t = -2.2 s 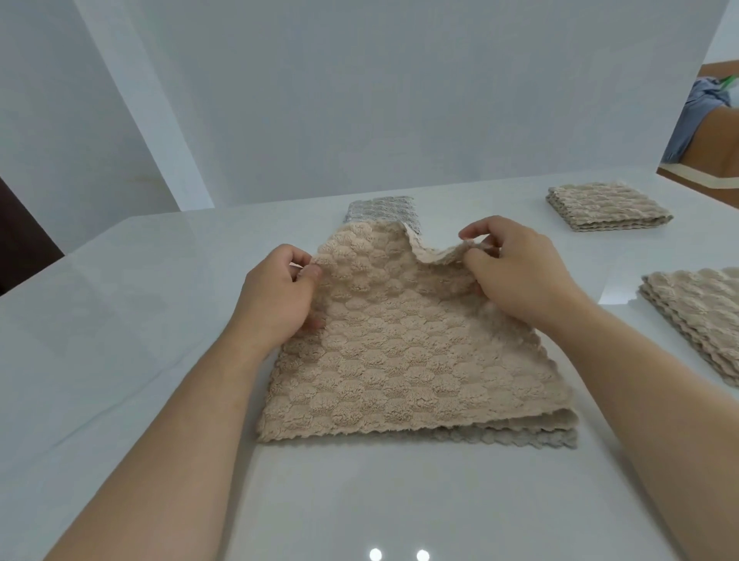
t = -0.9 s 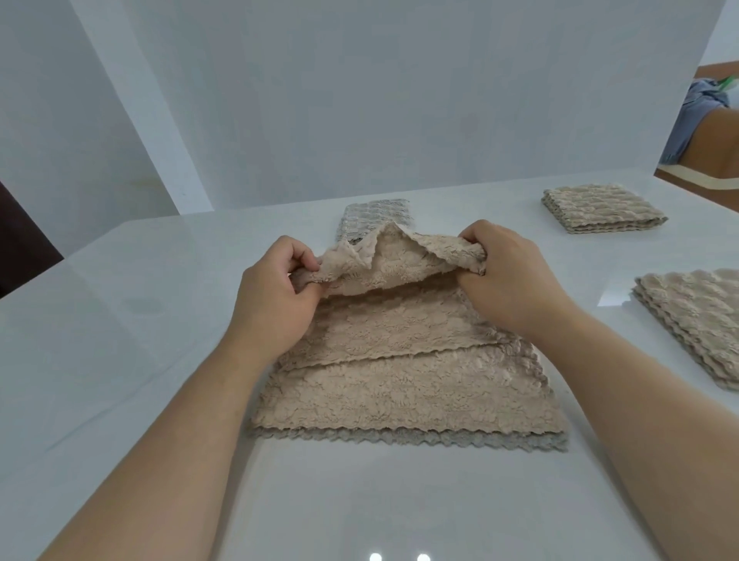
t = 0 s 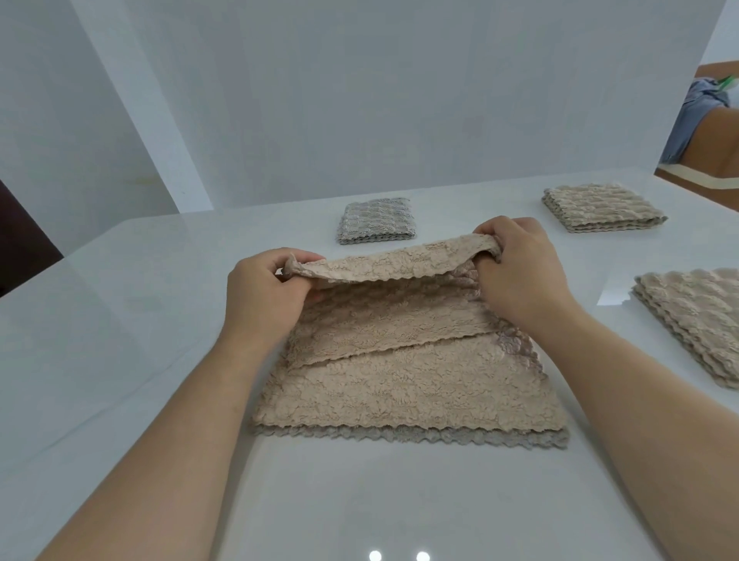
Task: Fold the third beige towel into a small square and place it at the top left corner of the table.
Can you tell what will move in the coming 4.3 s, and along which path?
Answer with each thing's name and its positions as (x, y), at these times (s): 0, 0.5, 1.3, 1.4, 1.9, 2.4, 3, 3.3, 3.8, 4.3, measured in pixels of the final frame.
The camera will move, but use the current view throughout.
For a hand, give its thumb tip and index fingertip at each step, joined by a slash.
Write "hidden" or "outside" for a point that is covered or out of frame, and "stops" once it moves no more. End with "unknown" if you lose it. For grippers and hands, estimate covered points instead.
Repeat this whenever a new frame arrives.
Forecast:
beige textured towel: (393, 301) (396, 302) (401, 303) stops
left hand: (312, 277)/(326, 261) (318, 285)/(324, 270) (309, 307)/(323, 292) (309, 309)/(326, 295) (312, 346)/(326, 331) (313, 344)/(322, 331) (310, 334)/(319, 328) (323, 337)/(329, 329) (394, 291)/(388, 264) (343, 290)/(329, 278)
right hand: (485, 252)/(475, 228) (495, 245)/(462, 242) (505, 267)/(477, 266) (508, 271)/(483, 270) (511, 283)/(500, 284) (515, 294)/(508, 296) (517, 298)/(508, 300) (513, 297)/(510, 295) (399, 287)/(396, 261) (458, 269)/(468, 254)

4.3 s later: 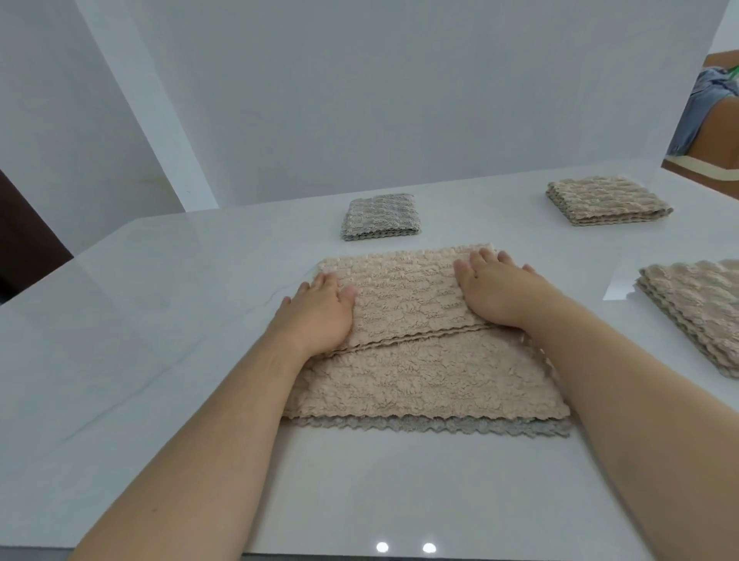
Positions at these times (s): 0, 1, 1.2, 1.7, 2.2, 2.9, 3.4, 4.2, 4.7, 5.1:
beige textured towel: (408, 296) (410, 267) (397, 251) (362, 221) (371, 224) (362, 207) (380, 190) (362, 183) (322, 184) (315, 171)
left hand: (348, 285)/(334, 274) (316, 218)/(309, 200) (312, 202)/(310, 187) (337, 161)/(313, 142) (350, 155)/(337, 140) (359, 168)/(338, 115) (357, 113)/(342, 161) (325, 110)/(312, 159) (267, 140)/(293, 161) (260, 144)/(292, 154)
right hand: (462, 264)/(472, 249) (459, 229)/(484, 228) (453, 211)/(452, 195) (424, 185)/(388, 196) (370, 168)/(385, 189) (367, 175)/(376, 177) (364, 146)/(386, 166) (386, 134)/(392, 162) (340, 194)/(366, 172) (325, 207)/(365, 187)

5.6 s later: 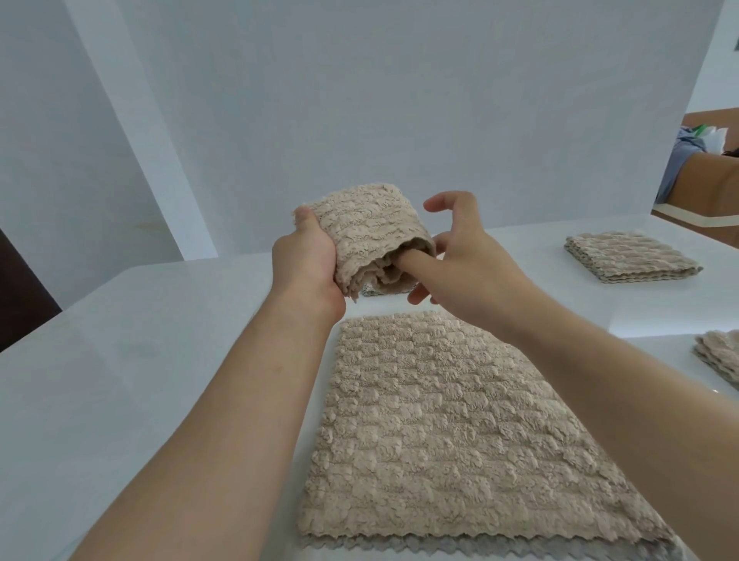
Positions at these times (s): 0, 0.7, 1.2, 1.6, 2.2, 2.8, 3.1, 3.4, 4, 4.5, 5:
beige textured towel: (367, 237) (381, 232) (384, 243) (427, 251) (426, 271) (436, 281) (436, 282) (436, 286) (349, 285) (204, 285) (176, 291)
left hand: (307, 205)/(333, 222) (311, 206)/(340, 219) (315, 198)/(336, 229) (365, 190)/(373, 221) (354, 223)/(387, 255) (362, 214)/(368, 236) (375, 216)/(380, 244) (377, 236)/(375, 245) (330, 284)/(340, 271) (189, 292)/(200, 274) (147, 295)/(171, 282)
right hand: (403, 251)/(423, 210) (453, 252)/(441, 201) (457, 279)/(428, 229) (456, 204)/(434, 250) (450, 208)/(466, 245) (460, 201)/(461, 247) (465, 204)/(462, 237) (463, 214)/(462, 245) (394, 290)/(386, 274) (241, 298)/(230, 275) (204, 302)/(207, 292)

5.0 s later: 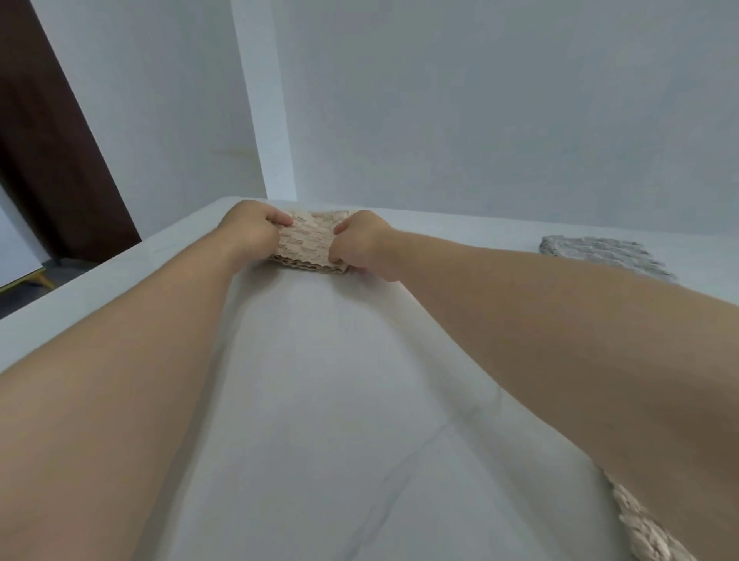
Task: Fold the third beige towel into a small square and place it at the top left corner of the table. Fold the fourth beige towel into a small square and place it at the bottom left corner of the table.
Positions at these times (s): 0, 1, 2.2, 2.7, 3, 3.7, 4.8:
beige textured towel: (309, 239) (343, 239) (448, 270) stops
beige textured towel: (647, 532) (647, 532) (647, 532) (641, 474) (656, 484) (668, 500) (684, 520)
left hand: (264, 236)/(291, 224) (309, 236)/(317, 207) (678, 411)/(623, 367) (656, 408)/(628, 382) (676, 417)/(651, 387) (700, 443)/(656, 343) outside
right hand: (338, 261)/(335, 248) (375, 226)/(383, 251) outside outside outside outside outside

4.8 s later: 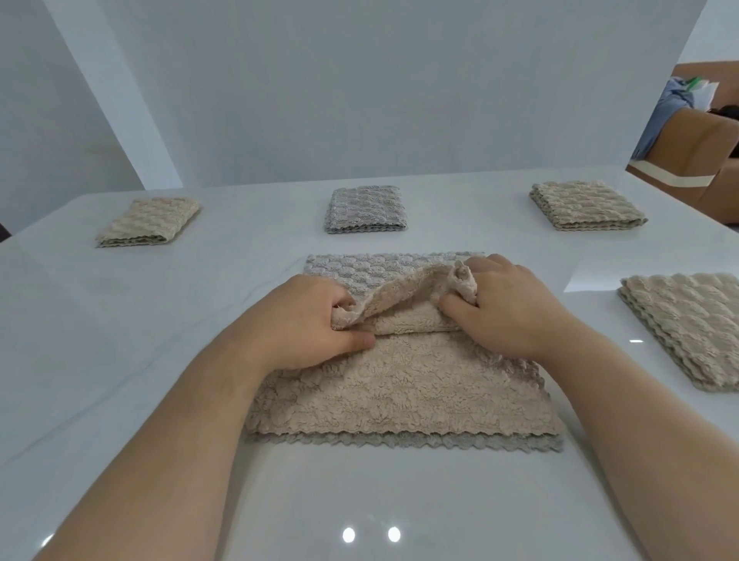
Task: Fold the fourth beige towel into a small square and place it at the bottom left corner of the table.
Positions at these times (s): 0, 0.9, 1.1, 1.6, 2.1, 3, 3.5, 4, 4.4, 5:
beige textured towel: (404, 353) (405, 332) (406, 325) (403, 299) (407, 312) (405, 301) (407, 307) (405, 309) (403, 311) (402, 315)
left hand: (383, 340)/(352, 325) (340, 310)/(339, 288) (328, 310)/(337, 284) (341, 279)/(330, 245) (331, 285)/(336, 268) (319, 256)/(336, 230) (320, 246)/(320, 265) (303, 281)/(319, 256) (316, 287)/(318, 262) (315, 304)/(312, 259)
right hand: (441, 289)/(470, 311) (445, 279)/(476, 283) (440, 283)/(486, 290) (450, 263)/(465, 246) (469, 289)/(464, 257) (491, 229)/(491, 217) (503, 267)/(493, 246) (504, 257)/(491, 277) (490, 282)/(487, 289) (483, 294)/(479, 290)

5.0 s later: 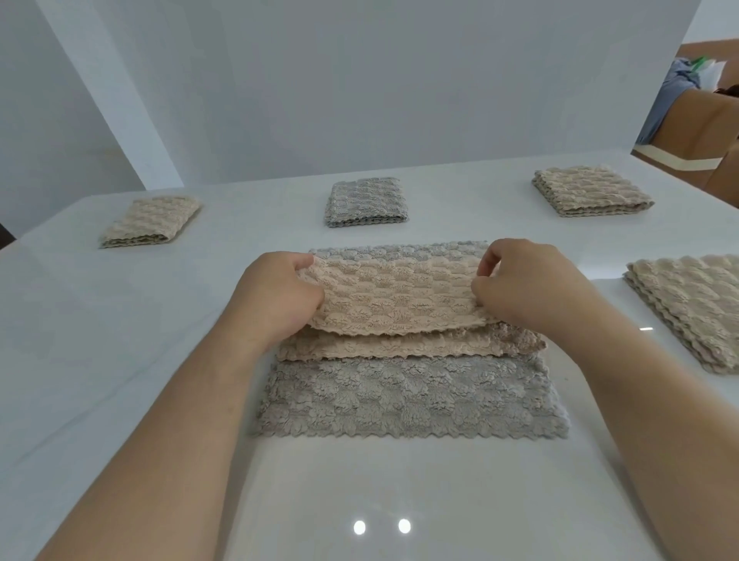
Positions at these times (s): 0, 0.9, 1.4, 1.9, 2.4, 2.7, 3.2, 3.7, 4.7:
left hand: (316, 297)/(312, 252) (304, 316)/(318, 301) (308, 322)/(314, 301) (310, 320)/(311, 302) (312, 328)/(312, 311) (326, 259)/(309, 209) (390, 295)/(375, 262) (340, 278)/(299, 258) (315, 280)/(310, 289)
right hand: (485, 282)/(481, 279) (496, 293)/(490, 291) (498, 291)/(493, 279) (503, 290)/(492, 277) (505, 295)/(495, 280) (485, 271)/(478, 242) (406, 286)/(420, 257) (459, 266)/(495, 243) (484, 261)/(491, 272)

